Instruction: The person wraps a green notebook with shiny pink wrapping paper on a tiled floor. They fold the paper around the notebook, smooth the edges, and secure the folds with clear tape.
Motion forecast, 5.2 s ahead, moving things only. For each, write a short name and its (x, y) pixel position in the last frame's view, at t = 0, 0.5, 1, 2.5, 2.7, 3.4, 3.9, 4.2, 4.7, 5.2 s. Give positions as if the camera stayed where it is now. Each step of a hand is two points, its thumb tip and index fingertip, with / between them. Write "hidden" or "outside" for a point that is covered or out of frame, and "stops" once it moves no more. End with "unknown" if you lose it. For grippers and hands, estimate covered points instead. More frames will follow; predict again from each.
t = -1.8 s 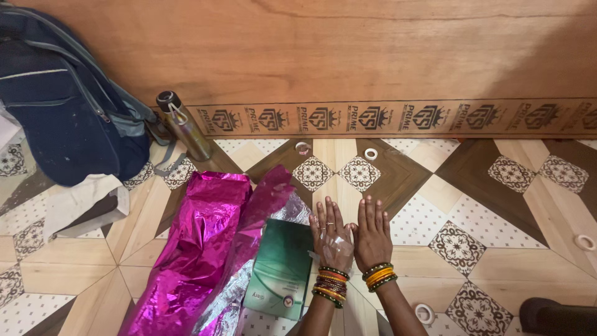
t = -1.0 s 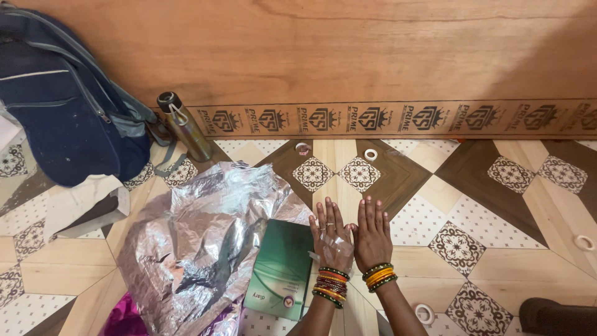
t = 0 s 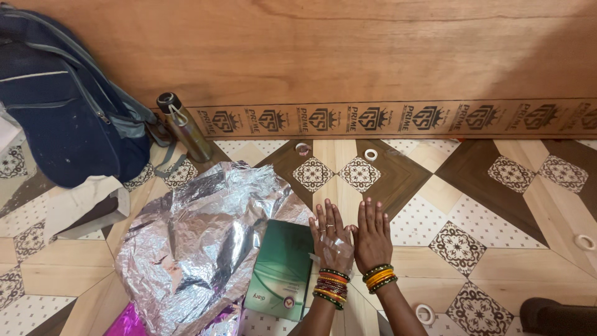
green notebook: (279, 269) (279, 269) (281, 259) (280, 318) (280, 318) (280, 318) hidden hidden hidden hidden
shiny pink and silver wrapping paper: (203, 245) (203, 245) (225, 234) (281, 259) (281, 259) (285, 262) (285, 272) stops
left hand: (349, 227)/(332, 205) (308, 206)/(285, 188) (197, 202)/(181, 196) (323, 300)/(321, 290) (328, 298)/(326, 285) (316, 276)/(319, 250) (321, 277)/(319, 249) (325, 274)/(329, 248) (323, 271)/(334, 249) (327, 271)/(335, 248)
right hand: (352, 225)/(364, 201) (347, 236)/(358, 215) (297, 261)/(320, 244) (338, 267)/(336, 261) (323, 284)/(319, 274) (320, 282)/(322, 276) (350, 260)/(350, 263) (343, 253)/(339, 254) (346, 245)/(348, 246) (322, 253)/(324, 248)

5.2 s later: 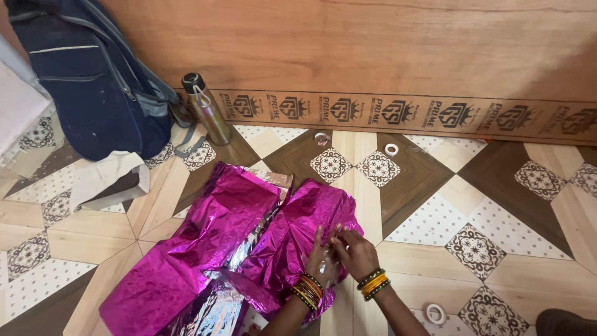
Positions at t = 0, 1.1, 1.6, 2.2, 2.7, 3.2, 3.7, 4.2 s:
left hand: (339, 258)/(348, 236) (331, 263)/(334, 237) (332, 259)/(336, 236) (335, 265)/(337, 236) (332, 265)/(332, 244) (337, 264)/(337, 234) (337, 263)/(338, 235) (330, 266)/(335, 240)
right hand: (335, 239)/(337, 234) (349, 247)/(347, 245) (361, 246)/(359, 243) (341, 248)/(338, 247) (335, 250)/(331, 245) (349, 249)/(343, 242) (349, 255)/(348, 252) (334, 251)/(334, 250)

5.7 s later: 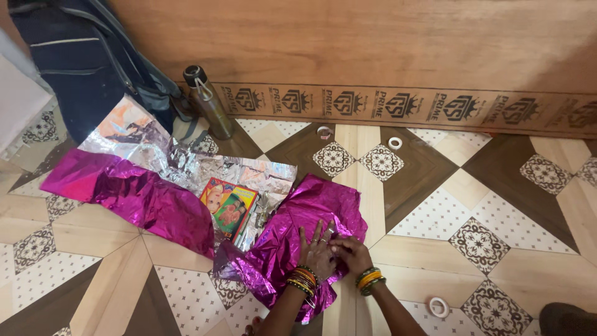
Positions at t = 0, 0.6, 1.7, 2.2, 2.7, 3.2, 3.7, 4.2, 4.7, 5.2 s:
green notebook: hidden hidden (299, 250) (311, 244) (386, 247) (392, 252) (400, 253) (414, 237) (372, 237) (368, 234)
shiny pink and silver wrapping paper: (298, 245) (313, 247) (257, 211) (261, 201) (313, 201) (324, 206) (331, 204) (354, 226) (365, 239) (365, 237)
left hand: (335, 262)/(332, 245) (324, 228)/(323, 222) (247, 203)/(245, 189) (271, 193)/(265, 175) (328, 253)/(322, 222) (362, 255)/(358, 239) (357, 256)/(354, 243) (346, 249)/(354, 230) (318, 222)/(324, 213) (314, 220)/(325, 208)
right hand: (336, 247)/(333, 240) (365, 242)/(367, 248) (316, 265)/(334, 239) (288, 301)/(294, 253) (365, 274)/(377, 243) (395, 248)/(431, 244) (425, 222)/(433, 235) (444, 205)/(446, 208) (399, 214)/(400, 221) (393, 213)/(393, 217)

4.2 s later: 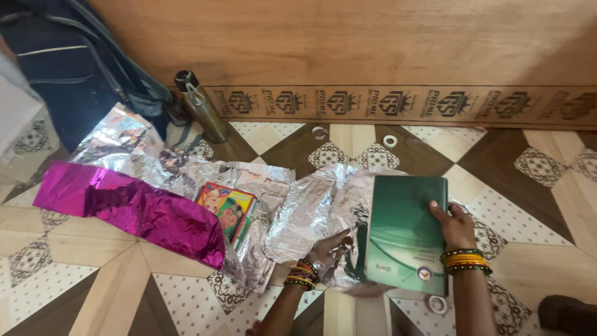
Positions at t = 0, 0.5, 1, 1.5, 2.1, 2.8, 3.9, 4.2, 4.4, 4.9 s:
green notebook: (407, 233) (365, 236) (362, 232) stops
shiny pink and silver wrapping paper: (347, 226) (359, 238) (359, 236) (363, 239) (366, 238) (361, 238) (361, 229) stops
left hand: (340, 250)/(347, 230) (312, 224)/(317, 215) (308, 222)/(318, 209) (294, 223)/(279, 207) (323, 261)/(323, 222) (346, 303)/(360, 270) (371, 264)/(357, 238) (368, 257)/(356, 234) (368, 258)/(356, 234) (356, 262)/(359, 242)
right hand: (434, 201)/(436, 204) (391, 212)/(392, 218) (385, 210)/(385, 215) (343, 244)/(358, 222) (339, 257)/(337, 256) (371, 264)/(369, 263) (382, 263)/(382, 258) (390, 273)/(390, 270) (395, 269)/(393, 266) (362, 250)/(359, 251)

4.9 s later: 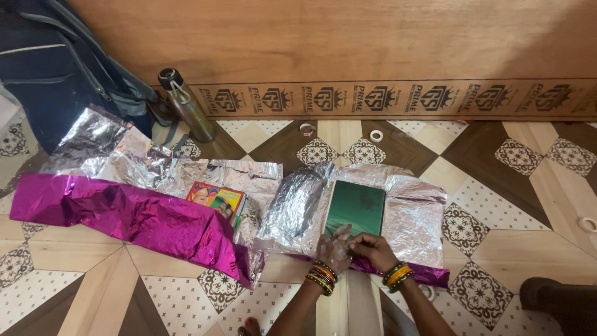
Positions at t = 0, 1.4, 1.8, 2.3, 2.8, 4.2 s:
green notebook: (354, 222) (354, 222) (354, 222) (351, 226) (370, 194) (370, 194)
shiny pink and silver wrapping paper: (354, 226) (354, 226) (357, 229) (366, 234) (383, 236) (377, 233)
left hand: (348, 257)/(351, 238) (355, 248)/(348, 230) (344, 234)/(335, 231) (296, 224)/(280, 198) (345, 237)/(342, 209) (366, 238)/(363, 211)
right hand: (353, 245)/(351, 246) (345, 245)/(345, 238) (368, 233)/(371, 228) (336, 258)/(350, 226) (338, 262)/(347, 227) (373, 234)/(384, 224)

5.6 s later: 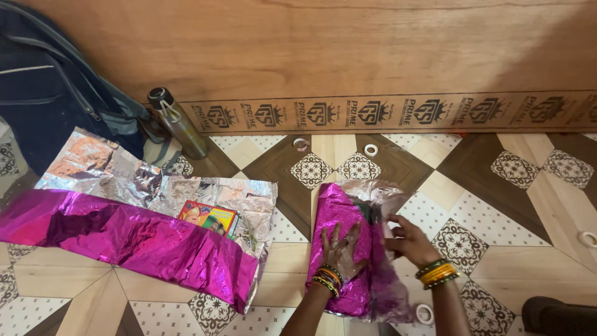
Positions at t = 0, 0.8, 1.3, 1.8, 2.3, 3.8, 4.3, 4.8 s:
shiny pink and silver wrapping paper: (356, 250) (347, 250) (341, 251) (340, 252) (342, 244) (342, 224) stops
left hand: (368, 262)/(358, 222) (315, 223)/(331, 213) (319, 227)/(314, 212) (342, 248)/(326, 232) (349, 246)/(331, 227) (353, 235)/(332, 215) (355, 240)/(334, 223) (355, 242)/(336, 223)
right hand: (385, 242)/(388, 217) (340, 246)/(348, 218) (327, 251)/(330, 227) (342, 240)/(341, 223) (384, 197)/(386, 184) (364, 169)/(369, 173) (334, 172)/(339, 163) (346, 178)/(350, 170)

